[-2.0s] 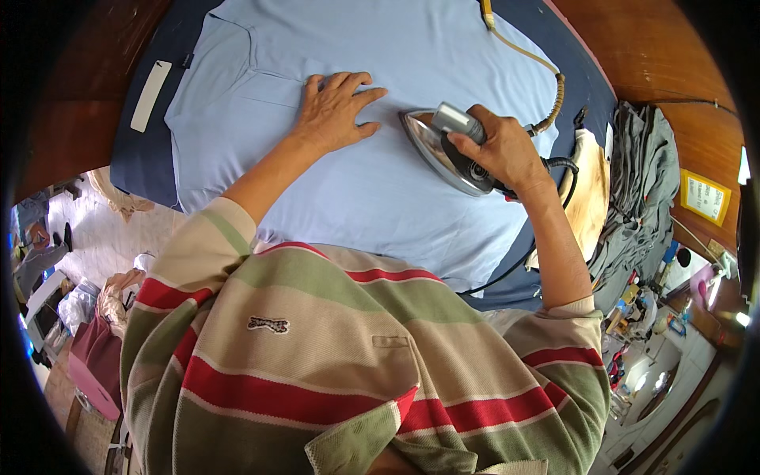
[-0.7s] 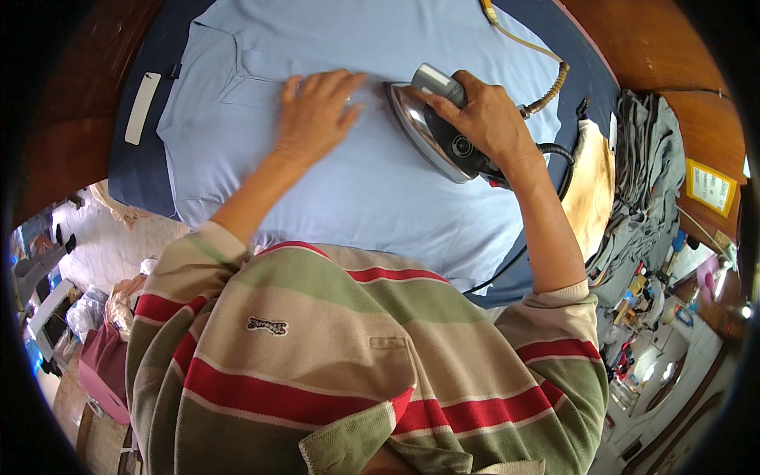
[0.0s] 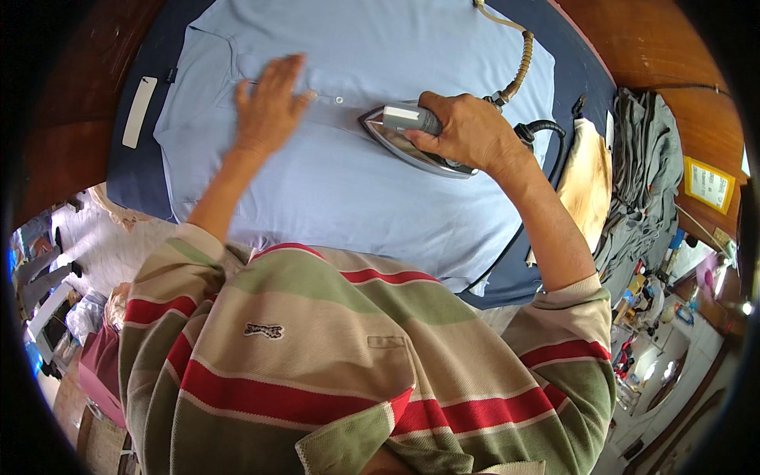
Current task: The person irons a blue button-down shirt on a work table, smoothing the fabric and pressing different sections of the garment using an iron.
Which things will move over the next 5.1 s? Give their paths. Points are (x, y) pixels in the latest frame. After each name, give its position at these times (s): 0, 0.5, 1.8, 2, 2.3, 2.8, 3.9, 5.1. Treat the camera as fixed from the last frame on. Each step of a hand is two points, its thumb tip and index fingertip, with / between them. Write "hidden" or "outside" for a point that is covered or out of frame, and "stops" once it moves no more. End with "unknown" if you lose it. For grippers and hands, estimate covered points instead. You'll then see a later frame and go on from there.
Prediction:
steam iron with grey handle: (422, 140) (461, 151) (577, 212) (587, 200) (595, 206) stops
light blue button shirt: (354, 131) (354, 131) (354, 131) (354, 131) (354, 131) (354, 131) (354, 131) (375, 108)
left hand: (303, 95)/(299, 57) (263, 80)/(267, 51) (255, 75)/(258, 46) (255, 77)/(257, 46) (263, 66)/(264, 36) (262, 65)/(265, 35) (414, 134)/(424, 108) (512, 201)/(527, 181)
right hand: (408, 133)/(430, 116) (455, 127)/(476, 118) (602, 185)/(607, 179) (606, 177)/(616, 176) (522, 147)/(539, 129) (504, 149)/(528, 128) (450, 167)/(448, 148) (537, 59)/(542, 59)

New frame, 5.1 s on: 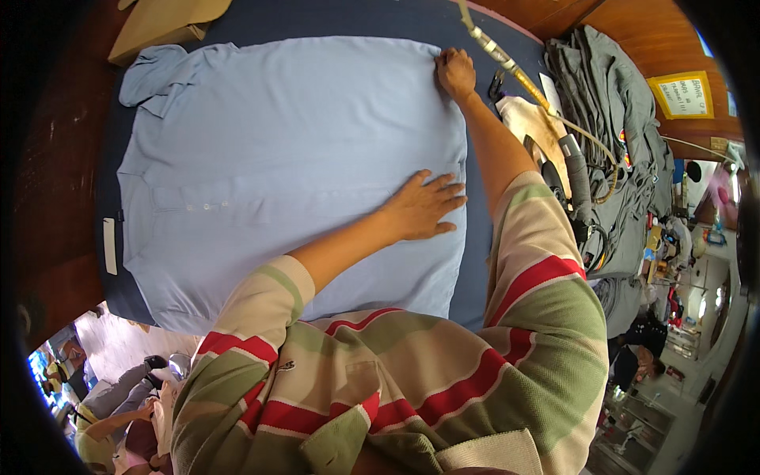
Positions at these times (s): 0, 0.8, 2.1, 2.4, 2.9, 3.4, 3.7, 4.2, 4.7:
steam iron with grey handle: (563, 190) (563, 190) (563, 190) (552, 188) (469, 198) (427, 227) (413, 196) (394, 188) (389, 189)
light blue button shirt: (303, 178) (311, 189) (295, 198) (295, 198) (295, 198) (295, 198) (295, 198) (280, 209) (295, 203)
left hand: (452, 226)/(463, 197) (395, 204)/(404, 187) (397, 198)/(406, 162) (296, 208)/(288, 176) (256, 200)/(247, 180) (229, 204)/(219, 188) (273, 207)/(265, 189) (168, 218)/(157, 212) (161, 196)/(152, 199)
right hand: (436, 58)/(444, 55) (466, 170)/(465, 164) (430, 191)/(435, 158) (565, 161)/(585, 151) (478, 181)/(488, 148) (436, 209)/(441, 184) (422, 173)/(426, 146) (400, 166)/(401, 136) (393, 169)/(396, 136)

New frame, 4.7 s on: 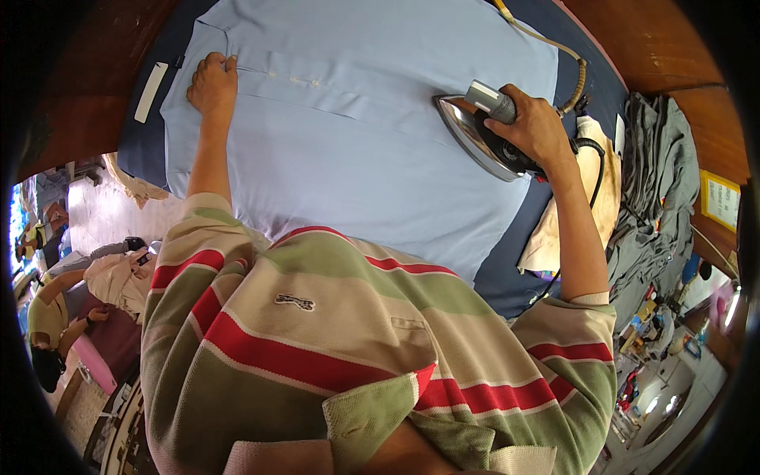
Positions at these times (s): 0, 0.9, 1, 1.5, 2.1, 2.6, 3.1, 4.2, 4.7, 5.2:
steam iron with grey handle: (484, 137) (471, 135) (468, 135) (452, 148) (443, 132) (382, 119) (388, 139) (515, 182) (495, 177) (434, 124)
light blue button shirt: (362, 121) (360, 122) (360, 122) (361, 124) (364, 120) (359, 120) (372, 117) (372, 118) (372, 109) (365, 115)
right hand: (491, 123)/(502, 99) (465, 113)/(488, 103) (463, 117)/(484, 103) (449, 143)/(467, 123) (441, 114)/(464, 99) (373, 102)/(393, 80) (371, 150)/(386, 121) (531, 166)/(546, 165) (503, 171)/(519, 156) (428, 96)/(453, 85)

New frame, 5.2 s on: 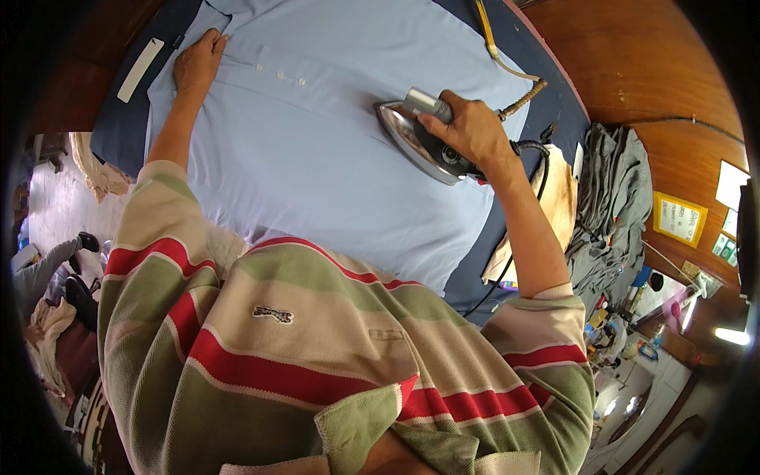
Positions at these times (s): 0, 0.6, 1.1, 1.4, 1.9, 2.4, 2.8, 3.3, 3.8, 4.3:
steam iron with grey handle: (425, 141) (461, 194) (379, 115) (373, 124) (372, 117) (371, 131) (440, 153) (505, 197) (500, 203) (498, 231)
right hand: (423, 114)/(443, 106) (467, 166)/(483, 157) (368, 79)/(396, 75) (364, 93)/(389, 83) (361, 84)/(384, 75) (356, 107)/(378, 91) (438, 117)/(459, 117) (528, 165)/(535, 170) (523, 171)/(531, 178) (529, 205)/(532, 208)

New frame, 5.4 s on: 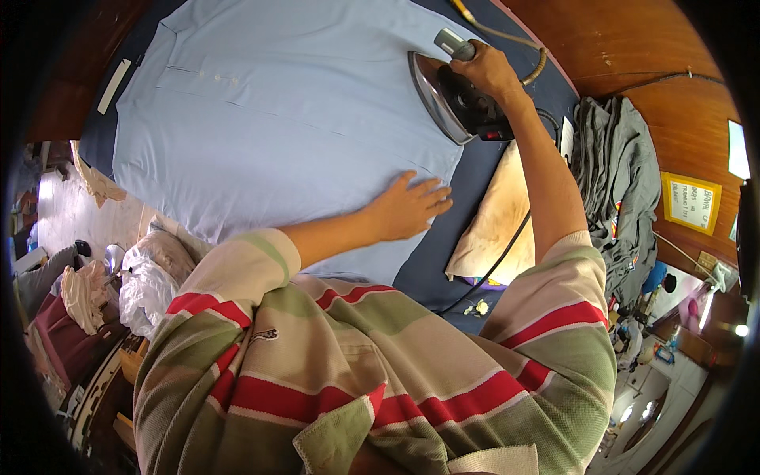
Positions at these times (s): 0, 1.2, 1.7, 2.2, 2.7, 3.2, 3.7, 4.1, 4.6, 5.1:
steam iron with grey handle: (452, 97) (539, 184) (540, 194) (540, 194) (540, 194) (540, 194) (540, 194) (540, 194) (547, 193) (549, 192)
light blue button shirt: (303, 131) (301, 107) (299, 106) (299, 106) (299, 106) (299, 106) (299, 106) (299, 106) (299, 106) (288, 104)
left hand: (428, 228)/(446, 205) (441, 242)/(451, 233) (185, 85)/(183, 68) (160, 96)/(157, 86) (185, 78)/(183, 79) (174, 74)/(175, 71) (190, 72)/(199, 50) (195, 70)/(203, 48) (137, 99)/(130, 90) (134, 130)/(124, 126)
right hand: (453, 64)/(463, 53) (557, 156)/(566, 149) (497, 138)/(508, 124) (419, 113)/(450, 94) (204, 127)/(200, 92) (269, 85)/(290, 56) unknown

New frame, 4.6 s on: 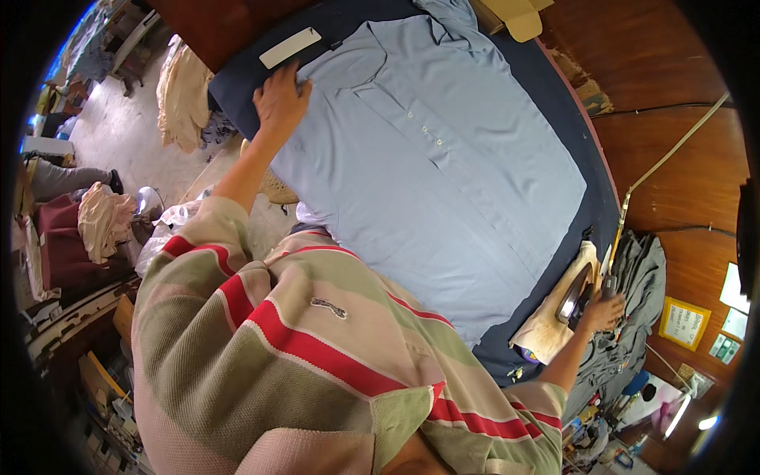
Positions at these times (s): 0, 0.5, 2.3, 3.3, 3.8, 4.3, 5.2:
steam iron with grey handle: (584, 299) (582, 298) (297, 130) (324, 101) (375, 150) (424, 167) (444, 196)
light blue button shirt: (433, 172) (433, 167) (415, 148) (401, 127) (397, 115) stops
left hand: (310, 82)/(303, 67) (289, 109)/(276, 97) (282, 143)/(272, 131) (303, 80)/(303, 78) (339, 74)/(344, 65) (378, 137)/(389, 131) (387, 153)/(400, 148)
right hand: (601, 291)/(622, 294) (597, 291)/(599, 297) (296, 107)/(328, 103) (321, 86)/(353, 87) (381, 129)/(406, 131) (439, 141)/(459, 145) (470, 176)/(485, 180)

